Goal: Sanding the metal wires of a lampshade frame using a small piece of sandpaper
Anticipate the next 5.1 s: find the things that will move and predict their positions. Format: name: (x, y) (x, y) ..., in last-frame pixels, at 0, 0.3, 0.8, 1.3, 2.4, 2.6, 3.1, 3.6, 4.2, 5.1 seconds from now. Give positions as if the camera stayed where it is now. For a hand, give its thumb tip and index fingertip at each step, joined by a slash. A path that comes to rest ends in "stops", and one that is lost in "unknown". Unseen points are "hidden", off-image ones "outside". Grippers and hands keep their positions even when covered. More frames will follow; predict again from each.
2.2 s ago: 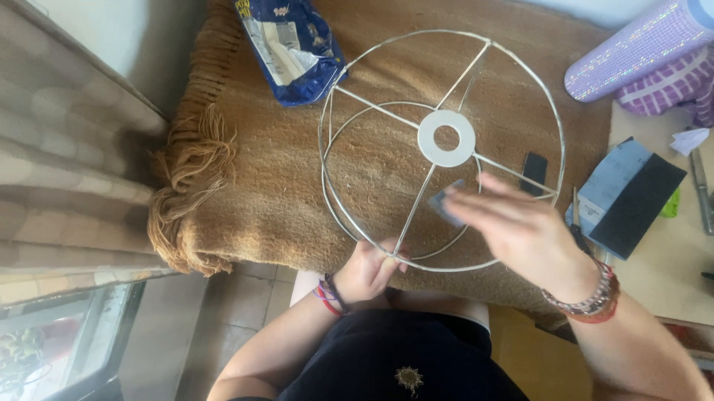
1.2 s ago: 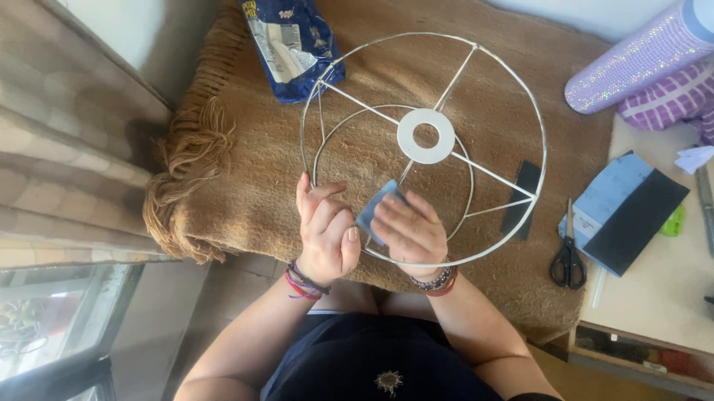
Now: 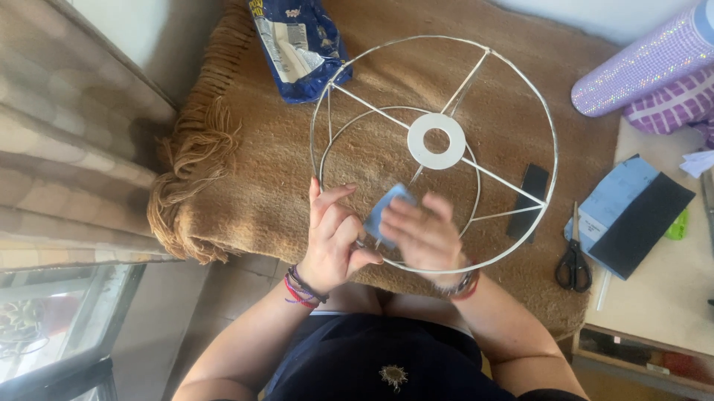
small folded blue and black sandpaper piece: (388, 214) (387, 216) (407, 180) (385, 225) (423, 203) (403, 199) (389, 227) (410, 193) (395, 227) (397, 233)
left hand: (380, 268)/(358, 242) (380, 268)/(357, 241) (389, 263)/(350, 209) (395, 270)/(355, 211) (398, 268)/(359, 210) (397, 270)/(359, 209) (396, 270)/(358, 236) (396, 272)/(350, 243) (399, 271)/(358, 242) (401, 272)/(359, 245)
right hand: (405, 227)/(385, 221) (398, 225)/(384, 224) (411, 206)/(395, 196) (381, 254)/(372, 237) (427, 208)/(431, 206) (413, 208)/(410, 193) (411, 205)/(392, 195) (430, 179)/(412, 164) (414, 205)/(398, 191) (410, 211)/(393, 198)

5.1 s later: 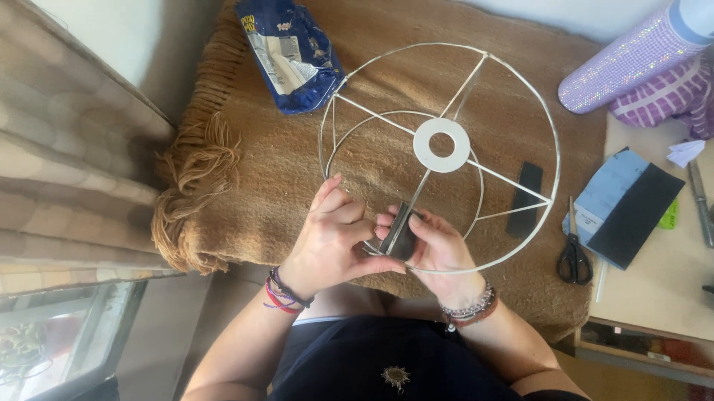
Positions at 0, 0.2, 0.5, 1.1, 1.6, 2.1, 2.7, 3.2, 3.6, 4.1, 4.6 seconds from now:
small folded blue and black sandpaper piece: (399, 233) (413, 204) (420, 193) (406, 230) (442, 213) (399, 228) (401, 232) (415, 205) (399, 230) (415, 202) (421, 192)
right hand: (411, 210)/(393, 199) (422, 196)/(406, 181) (428, 186)/(415, 175) (419, 218)/(403, 205) (446, 217)/(447, 208) (396, 247)/(409, 230) (390, 235)/(397, 237) (403, 213)/(410, 226) (389, 233)/(405, 253) (398, 211)/(416, 243) (402, 209)/(419, 238)

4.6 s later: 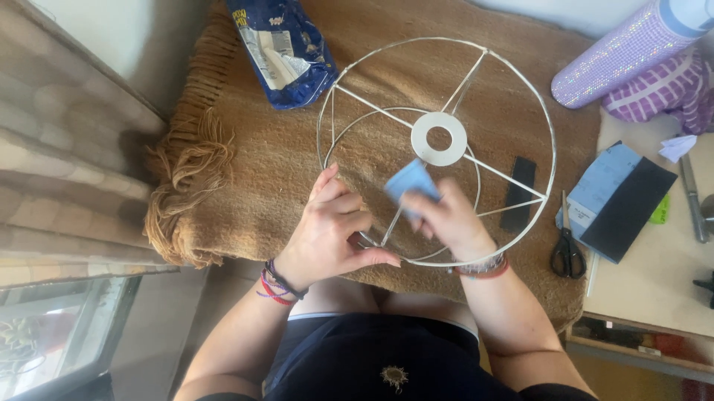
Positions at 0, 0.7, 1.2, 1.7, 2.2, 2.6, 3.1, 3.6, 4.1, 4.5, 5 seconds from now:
white wire lampshade frame: (435, 150) (434, 149) (441, 148) (440, 150) (440, 138) (436, 147) (435, 146) (435, 146) (439, 144) (446, 141) (446, 117)
small folded blue and black sandpaper piece: (412, 186) (423, 165) (457, 212) (496, 191) (504, 242) (446, 253) (412, 243) (401, 251) (403, 251) (399, 251) (463, 225)
left hand: (402, 263)/(358, 237) (400, 263)/(357, 237) (404, 270)/(393, 196) (425, 268)/(414, 193) (404, 254)/(399, 185) (402, 252)/(378, 218) (402, 239)/(375, 219) (398, 231)/(365, 226) (393, 219)/(367, 226) (393, 223)/(375, 232) (385, 170)/(367, 173)
right hand: (393, 203)/(411, 232) (405, 175)/(416, 210) (459, 206)/(432, 232) (488, 185)/(469, 185) (505, 236)/(494, 236) (437, 256)/(436, 244) (410, 258)/(405, 228) (404, 253)/(408, 249) (408, 251)/(411, 250) (397, 252)/(404, 253) (467, 226)/(460, 216)

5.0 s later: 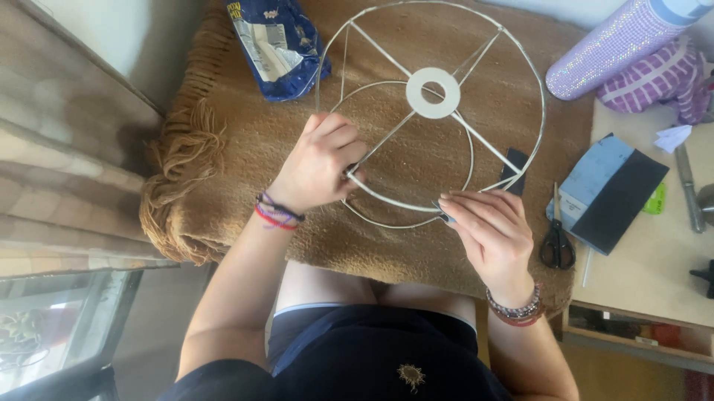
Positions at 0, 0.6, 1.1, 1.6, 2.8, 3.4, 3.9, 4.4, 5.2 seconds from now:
white wire lampshade frame: (430, 109) (426, 111) (425, 109) (425, 109) (425, 112) (427, 111) (427, 111) (427, 112) (437, 141)
small folded blue and black sandpaper piece: (445, 215) (443, 219) (448, 204) (430, 211) (395, 207) (428, 206) (387, 203) (428, 202) (564, 184)
left hand: (370, 162)/(353, 165) (393, 207)/(384, 195) (398, 215)/(381, 203) (400, 217)/(381, 203) (381, 204)/(374, 197) (384, 207)/(372, 200) (380, 205)/(372, 198) (385, 205)/(374, 199) (444, 210)/(438, 196)
right hand: (449, 216)/(442, 205) (442, 220)/(439, 207) (462, 225)/(444, 216) (453, 231)/(435, 224) (414, 223)/(400, 217) (433, 223)/(417, 218) (411, 219)/(391, 214) (433, 227)/(415, 221) (547, 210)/(542, 199)

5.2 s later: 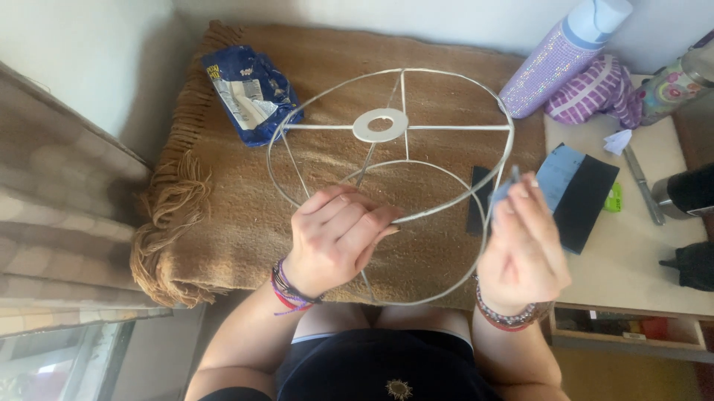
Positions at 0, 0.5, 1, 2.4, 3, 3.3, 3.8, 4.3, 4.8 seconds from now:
white wire lampshade frame: (388, 167) (383, 177) (379, 179) (365, 184) (357, 176) (359, 181) (356, 119) (349, 150) (346, 146)
small folded blue and black sandpaper piece: (502, 193) (419, 197) (400, 206) (388, 225) (428, 182) (454, 174) (452, 167) (420, 199) (414, 206)
left hand: (401, 226)/(397, 215) (393, 233)/(390, 222) (383, 240)/(384, 226) (354, 255)/(357, 240) (352, 253)/(355, 237) (361, 254)/(363, 240) (364, 211)/(353, 211) (382, 244)/(372, 240) (375, 240)/(366, 247)
right hand: (493, 216)/(487, 207) (435, 222)/(414, 212) (471, 176)/(456, 164) (457, 204)/(432, 210) (458, 178)/(445, 169) (441, 212)/(434, 202) (466, 191)/(450, 178) (422, 222)/(405, 214) (422, 226)/(408, 220)

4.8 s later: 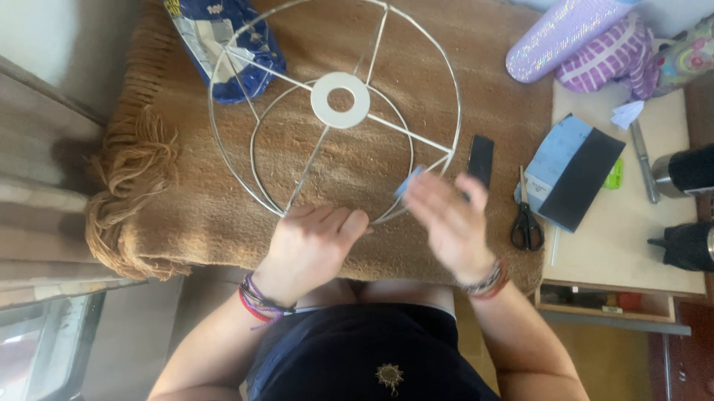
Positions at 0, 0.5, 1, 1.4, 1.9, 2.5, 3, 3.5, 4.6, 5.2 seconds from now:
white wire lampshade frame: (335, 114) (337, 117) (335, 115) (335, 112) (342, 133) (338, 132) (338, 133) (347, 135) (357, 138) (370, 148)
small folded blue and black sandpaper piece: (409, 184) (400, 201) (434, 171) (388, 198) (492, 176) (410, 164) (406, 168) (406, 180) (430, 187) (481, 145)
left hand: (366, 225)/(355, 231) (367, 225)/(356, 228) (368, 225)/(360, 229) (362, 221)/(358, 227) (339, 227)/(334, 218) (334, 224)/(331, 218) (335, 228)/(332, 220) (344, 231)/(340, 221) (364, 245)/(360, 234) (371, 250)/(362, 242)
right hand: (417, 207)/(403, 200) (414, 216)/(396, 209) (434, 197)/(428, 181) (401, 213)/(390, 205) (483, 198)/(482, 182) (417, 188)/(406, 174) (423, 196)/(406, 179) (418, 205)/(400, 193) (450, 207)/(428, 197) (495, 175)/(472, 158)

